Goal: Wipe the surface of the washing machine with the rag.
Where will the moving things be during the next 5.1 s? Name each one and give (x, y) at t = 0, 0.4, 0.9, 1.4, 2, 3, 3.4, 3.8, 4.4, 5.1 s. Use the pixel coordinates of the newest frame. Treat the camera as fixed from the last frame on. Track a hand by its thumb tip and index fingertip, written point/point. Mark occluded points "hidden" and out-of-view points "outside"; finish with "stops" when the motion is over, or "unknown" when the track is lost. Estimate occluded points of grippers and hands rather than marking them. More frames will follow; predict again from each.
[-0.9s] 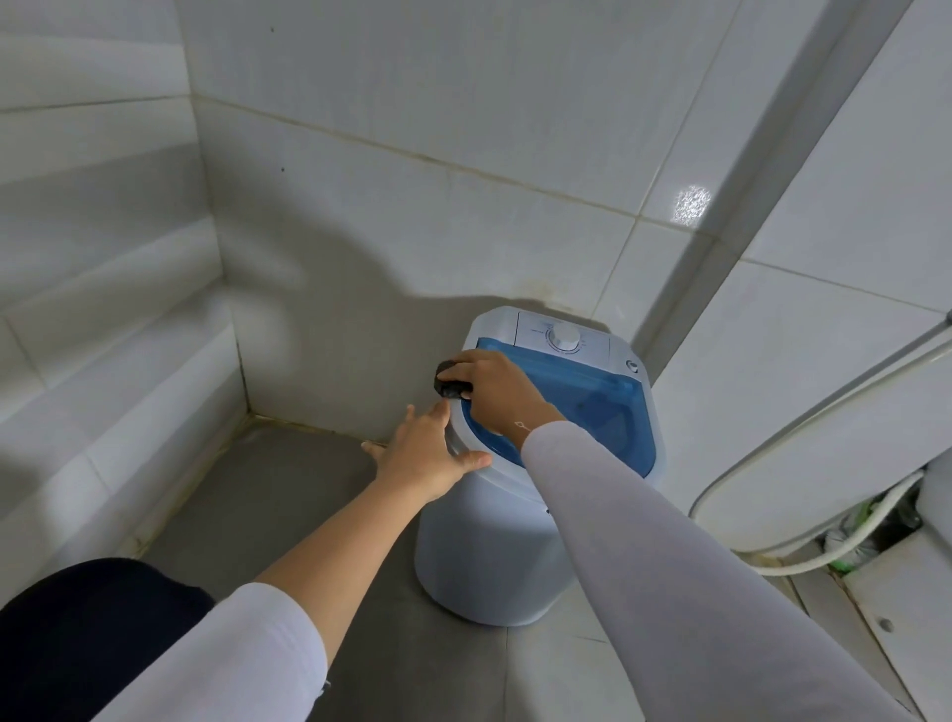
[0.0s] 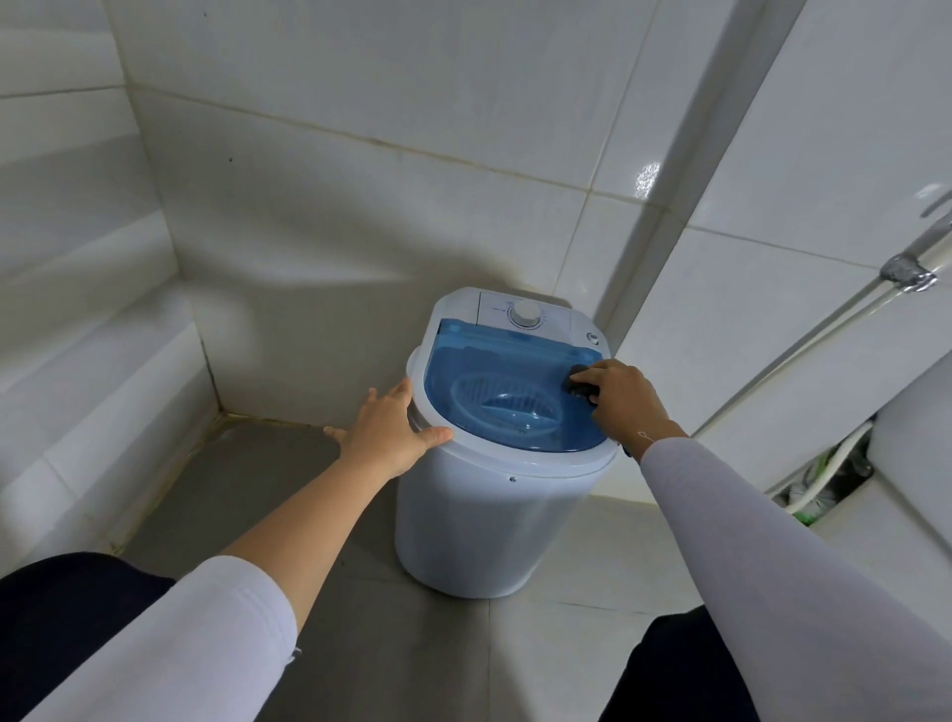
dark gray and red rag: (582, 384) (610, 383) (411, 362) (461, 375) (596, 412) (447, 371) (450, 411) (500, 439) (587, 449) (645, 437)
left hand: (454, 427)/(408, 370) (454, 425)/(410, 379) (451, 425)/(410, 384) (452, 424)/(409, 379) (453, 426)/(411, 389) (426, 365)/(404, 352) (423, 361)/(401, 351) (441, 384)/(407, 354) (454, 424)/(425, 372) (456, 426)/(421, 380)
right hand: (595, 398)/(568, 376) (622, 387)/(595, 371) (438, 358)/(401, 350) (476, 382)/(448, 361) (603, 428)/(585, 398) (465, 378)/(435, 353) (474, 412)/(431, 401) (533, 429)/(484, 436) (623, 440)/(573, 446) (680, 434)/(635, 430)

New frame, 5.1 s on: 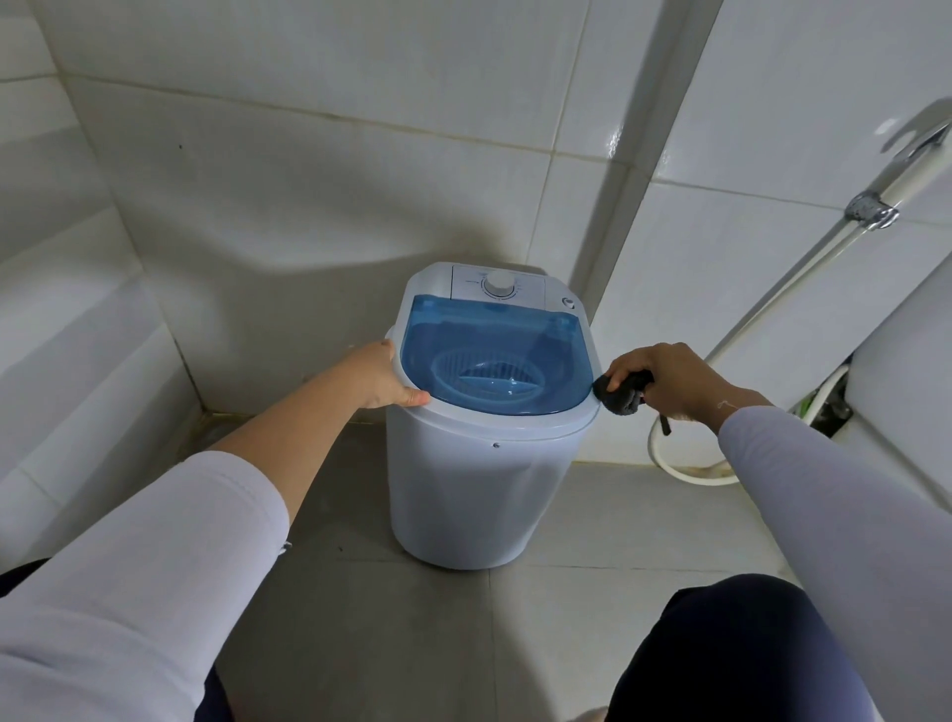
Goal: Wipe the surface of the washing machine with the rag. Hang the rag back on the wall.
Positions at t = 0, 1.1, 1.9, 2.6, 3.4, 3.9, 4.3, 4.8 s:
dark gray and red rag: (623, 393) (479, 367) (516, 354) (491, 364) (517, 368) (514, 367) (501, 344) (440, 253)
left hand: (435, 398)/(398, 356) (435, 404)/(394, 365) (432, 399)/(390, 354) (434, 402)/(391, 362) (511, 341)/(490, 344) (511, 307)/(489, 332) (480, 311)/(481, 316) (448, 201)/(433, 197)
right hand: (657, 386)/(613, 387) (506, 377)/(476, 375) (539, 355)/(508, 347) (515, 371)/(484, 359) (518, 309)/(516, 314) (531, 319)/(516, 320) (533, 292)/(527, 290) (437, 168)/(449, 167)

